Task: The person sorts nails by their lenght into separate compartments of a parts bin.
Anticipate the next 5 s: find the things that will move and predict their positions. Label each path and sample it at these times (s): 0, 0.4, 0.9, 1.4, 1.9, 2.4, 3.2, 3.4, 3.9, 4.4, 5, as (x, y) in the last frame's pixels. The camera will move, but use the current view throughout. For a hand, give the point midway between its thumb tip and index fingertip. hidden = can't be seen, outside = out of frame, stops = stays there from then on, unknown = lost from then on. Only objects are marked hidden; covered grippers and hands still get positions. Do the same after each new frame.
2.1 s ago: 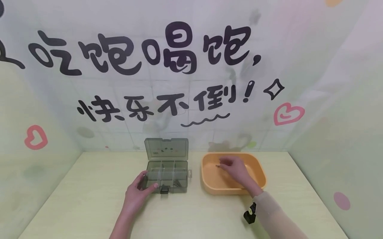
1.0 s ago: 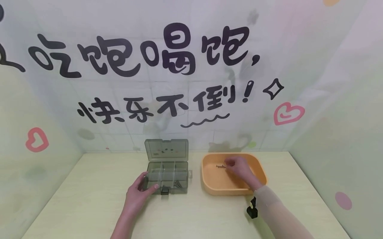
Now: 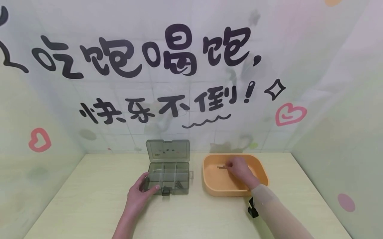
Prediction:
small metal nail: (225, 167) (225, 166) (224, 166) (223, 164) (218, 165) (211, 164) (197, 168) (194, 169) (182, 172) (172, 175) (166, 178)
right hand: (222, 168) (225, 168) (221, 167) (218, 165) (214, 167) (207, 166) (193, 170) (190, 170) (179, 174) (169, 176) (162, 179)

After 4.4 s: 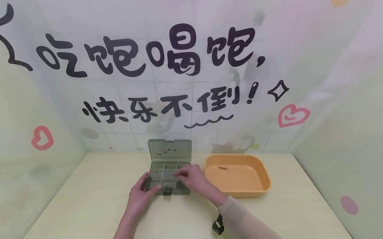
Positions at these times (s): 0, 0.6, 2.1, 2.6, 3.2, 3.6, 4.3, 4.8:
right hand: (171, 176) (163, 179) (184, 173) (203, 169) (215, 165) (218, 165) (220, 167) (219, 169)

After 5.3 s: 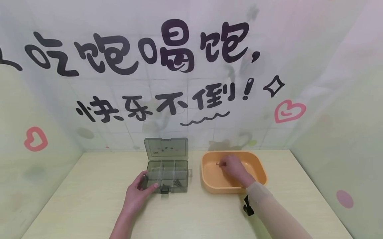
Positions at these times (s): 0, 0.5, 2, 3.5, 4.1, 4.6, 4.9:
small metal nail: (220, 164) (220, 165) (210, 165) (176, 173) (165, 175) (163, 176) hidden
right hand: (216, 167) (215, 167) (205, 165) (172, 174) (161, 177) stops

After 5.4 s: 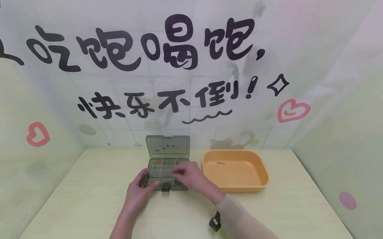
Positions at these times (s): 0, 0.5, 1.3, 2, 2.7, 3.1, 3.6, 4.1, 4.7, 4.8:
right hand: (167, 174) (183, 168) (209, 156) (215, 159) (215, 164) (215, 165) (215, 165) stops

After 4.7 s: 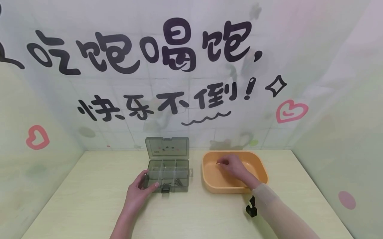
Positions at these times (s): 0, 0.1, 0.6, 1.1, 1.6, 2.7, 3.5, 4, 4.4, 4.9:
small metal nail: (218, 163) (217, 163) (210, 162) (199, 165) (189, 169) (166, 175) hidden hidden hidden hidden
right hand: (213, 164) (212, 164) (205, 164) (195, 166) (183, 170) (161, 175) (168, 170) (182, 160) (186, 152) (182, 147)

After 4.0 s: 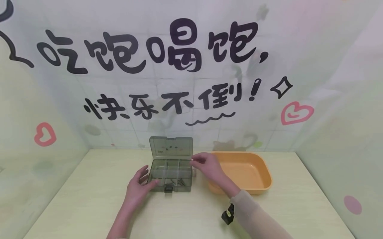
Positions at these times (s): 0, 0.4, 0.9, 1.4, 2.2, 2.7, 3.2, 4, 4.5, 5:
left hand: (148, 172) (144, 158) (148, 144) (149, 146) (149, 159) (151, 165) (152, 175) (154, 178) (154, 179) (154, 182)
right hand: (185, 160) (190, 152) (186, 147) (185, 149) (181, 159) (179, 165) (173, 175) (174, 178) (174, 180) (175, 182)

